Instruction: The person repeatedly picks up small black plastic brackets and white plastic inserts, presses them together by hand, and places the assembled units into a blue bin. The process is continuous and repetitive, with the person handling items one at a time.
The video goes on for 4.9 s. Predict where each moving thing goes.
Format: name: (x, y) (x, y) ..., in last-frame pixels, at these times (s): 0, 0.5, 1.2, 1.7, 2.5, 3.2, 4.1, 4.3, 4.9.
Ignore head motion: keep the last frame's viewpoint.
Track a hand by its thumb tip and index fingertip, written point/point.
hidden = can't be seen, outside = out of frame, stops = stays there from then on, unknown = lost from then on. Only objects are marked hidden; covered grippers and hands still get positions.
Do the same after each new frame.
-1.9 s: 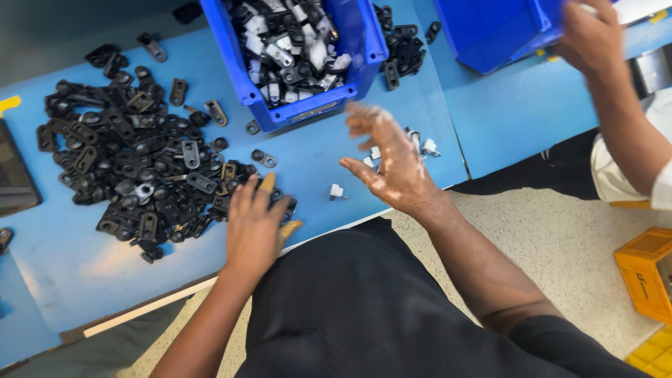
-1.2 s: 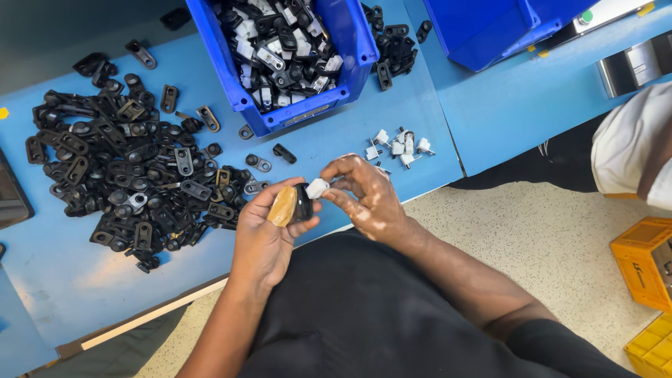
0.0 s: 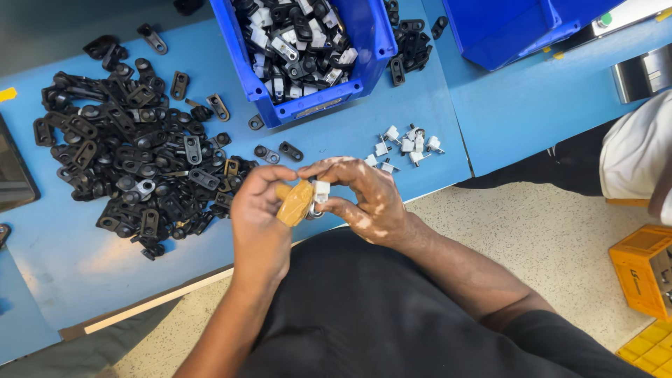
black plastic bracket: (313, 209) (318, 204) (311, 186) (329, 210) hidden hidden hidden hidden hidden
white plastic insert: (321, 191) (340, 198) (329, 211) (330, 230) hidden hidden hidden hidden hidden
pile of black brackets: (138, 155) (138, 155) (138, 155) (138, 155) (138, 155) (138, 155) (119, 162) (128, 162) (142, 145)
cluster of white inserts: (406, 146) (406, 146) (406, 146) (406, 146) (406, 146) (342, 182) (310, 186) (308, 187) (317, 173)
left hand: (304, 201)/(293, 181) (300, 215)/(289, 194) (310, 205)/(287, 184) (305, 203)/(297, 186) (298, 226)/(293, 203) (283, 161)/(269, 149) (180, 214)/(125, 209) (215, 197)/(176, 189) (276, 201)/(256, 179)
right hand: (318, 207)/(324, 180) (327, 216)/(338, 184) (327, 231)/(328, 193) (319, 245)/(341, 211) (387, 144)/(403, 107) (338, 178)/(344, 147) stops

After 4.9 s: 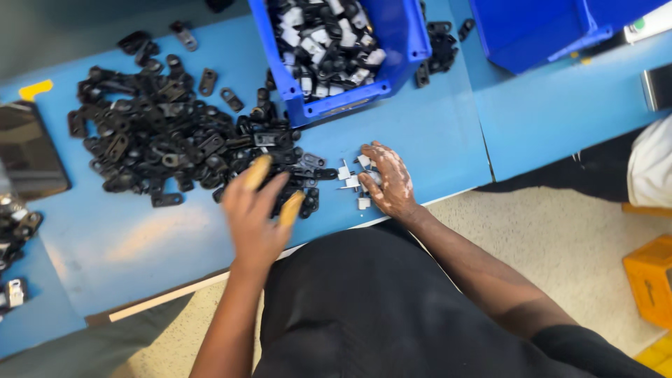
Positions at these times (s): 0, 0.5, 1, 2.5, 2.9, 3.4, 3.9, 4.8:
black plastic bracket: hidden hidden hidden (315, 198) (323, 202) (348, 206) (349, 209) (338, 201)
white plastic insert: hidden hidden hidden (363, 168) (347, 197) (355, 195) (359, 195) (363, 214)
cluster of white inserts: (357, 177) (369, 177) (386, 188) stops
left hand: (299, 199)/(282, 176) (311, 204)/(324, 179) (313, 240)/(329, 209) (299, 202)/(307, 183) (316, 196)/(333, 197) (341, 216)/(341, 193) (344, 195)/(333, 176) (333, 216)/(307, 196)
right hand: (361, 175)/(365, 151) (351, 179)/(354, 151) (372, 231)/(358, 208) (362, 176)/(360, 162) (353, 204)/(351, 188) (358, 207)/(355, 184) (352, 213)/(366, 184) (346, 217)/(352, 200)

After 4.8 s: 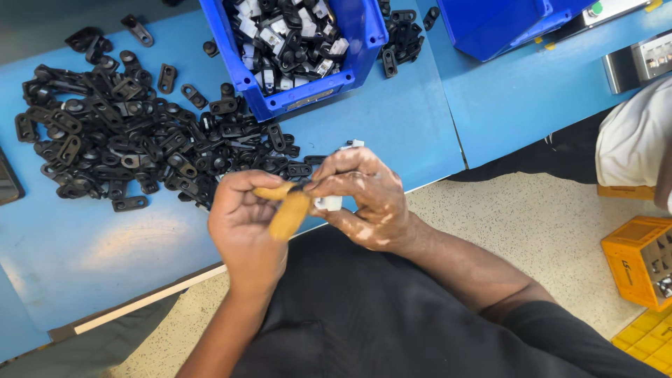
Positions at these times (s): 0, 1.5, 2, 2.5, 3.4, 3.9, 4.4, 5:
black plastic bracket: (302, 191) (340, 134) hidden hidden hidden hidden hidden hidden
white plastic insert: (329, 203) (356, 153) hidden hidden hidden hidden hidden hidden
black plastic bracket: hidden hidden (292, 157) (305, 174) (321, 201) (314, 199) (318, 193) (324, 183)
white plastic insert: hidden (332, 157) (340, 158) (337, 156) (316, 189) (325, 192) (347, 186) (357, 184)
left hand: (298, 207)/(270, 189) (285, 175)/(280, 155) (291, 174)/(292, 147) (300, 187)/(307, 156) (304, 207)/(297, 180) (310, 192)/(292, 165) (304, 196)/(290, 177) (303, 194)/(282, 174)
right hand: (313, 207)/(316, 189) (338, 170)/(347, 119) (336, 166)/(335, 152) (334, 167)/(333, 152) (322, 196)/(314, 170) (312, 213)/(328, 179) (323, 203)/(339, 169) (326, 200)/(337, 172)

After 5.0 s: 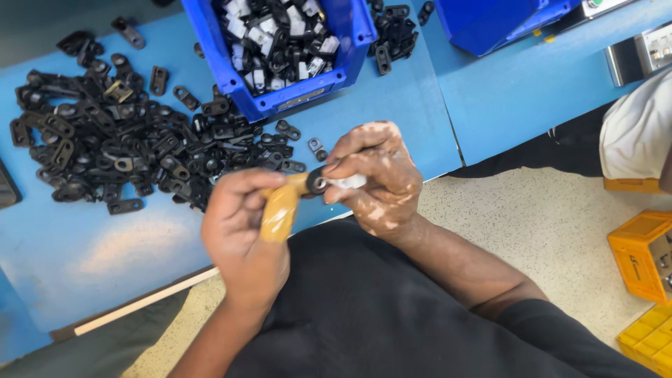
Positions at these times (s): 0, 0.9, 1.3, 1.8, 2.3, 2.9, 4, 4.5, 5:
black plastic bracket: (316, 182) (305, 195) hidden hidden hidden hidden hidden hidden hidden
white plastic insert: (350, 182) (316, 204) hidden hidden hidden hidden hidden hidden hidden
black plastic bracket: hidden hidden hidden (305, 170) (307, 195) (305, 199) (295, 184) (313, 200) (309, 203)
white plastic insert: hidden hidden (342, 150) (328, 152) (313, 180) (314, 187) (326, 197) (312, 225) (320, 212)
left hand: (295, 193)/(274, 173) (286, 178)/(291, 162) (322, 161)/(326, 149) (293, 166)/(302, 154) (297, 185)/(300, 172) (295, 190)/(282, 167) (281, 205)/(259, 182) (289, 201)/(277, 183) (288, 196)/(276, 163)
right hand: (318, 198)/(329, 170) (319, 233)/(311, 181) (348, 135)/(350, 115) (326, 166)/(326, 145) (320, 184)/(316, 170) (309, 202)/(325, 179) (306, 218)/(312, 189) (300, 246)/(324, 204) (311, 239)/(312, 187)

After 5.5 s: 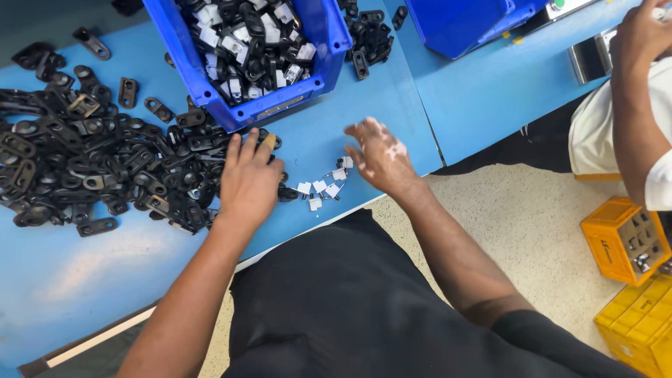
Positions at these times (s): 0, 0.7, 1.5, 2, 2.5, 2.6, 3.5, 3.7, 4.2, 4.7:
black plastic bracket: hidden (275, 215) (273, 212) (275, 209) (274, 211) (279, 216) (295, 209) (297, 210) hidden hidden
white plastic insert: (346, 162) (285, 196) (280, 207) (307, 205) (284, 221) (294, 230) (295, 230) (295, 228) hidden hidden
left hand: (276, 172)/(279, 166) (259, 204)/(266, 193) (275, 208)/(252, 184) (266, 226)/(250, 204) (259, 204)/(242, 189) (255, 209)/(244, 190) (281, 221)/(260, 195) (271, 218)/(263, 199) (283, 204)/(281, 185) (267, 210)/(265, 188)
right hand: (345, 149)/(349, 135) (292, 200)/(285, 182) (280, 223)/(286, 200) (287, 216)/(290, 199) (282, 239)/(282, 205) (287, 249)/(293, 209) (292, 254)/(309, 193) (286, 256)/(306, 192) (305, 177)/(297, 150) (301, 192)/(300, 170)

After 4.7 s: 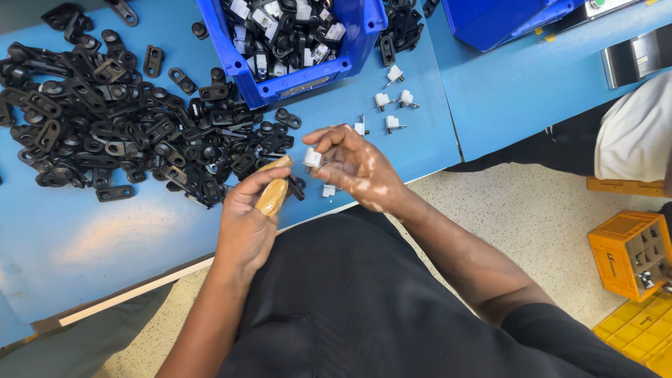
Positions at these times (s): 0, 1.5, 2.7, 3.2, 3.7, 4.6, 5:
black plastic bracket: (293, 185) (302, 185) (291, 179) (305, 186) (299, 194) (309, 196) (300, 114)
white plastic insert: (313, 158) (306, 179) (303, 179) (316, 183) (320, 198) (313, 210) (312, 122)
left hand: (283, 190)/(283, 168) (293, 193)/(283, 166) (285, 194)/(276, 167) (288, 192)/(275, 167) (292, 195)/(269, 175) (278, 188)/(274, 169) (295, 189)/(290, 174)
right hand: (320, 174)/(321, 152) (312, 183)/(311, 163) (305, 199)/(309, 168) (313, 193)/(325, 168) (298, 209)/(308, 185) (300, 224)/(330, 179) (322, 169)/(351, 92)

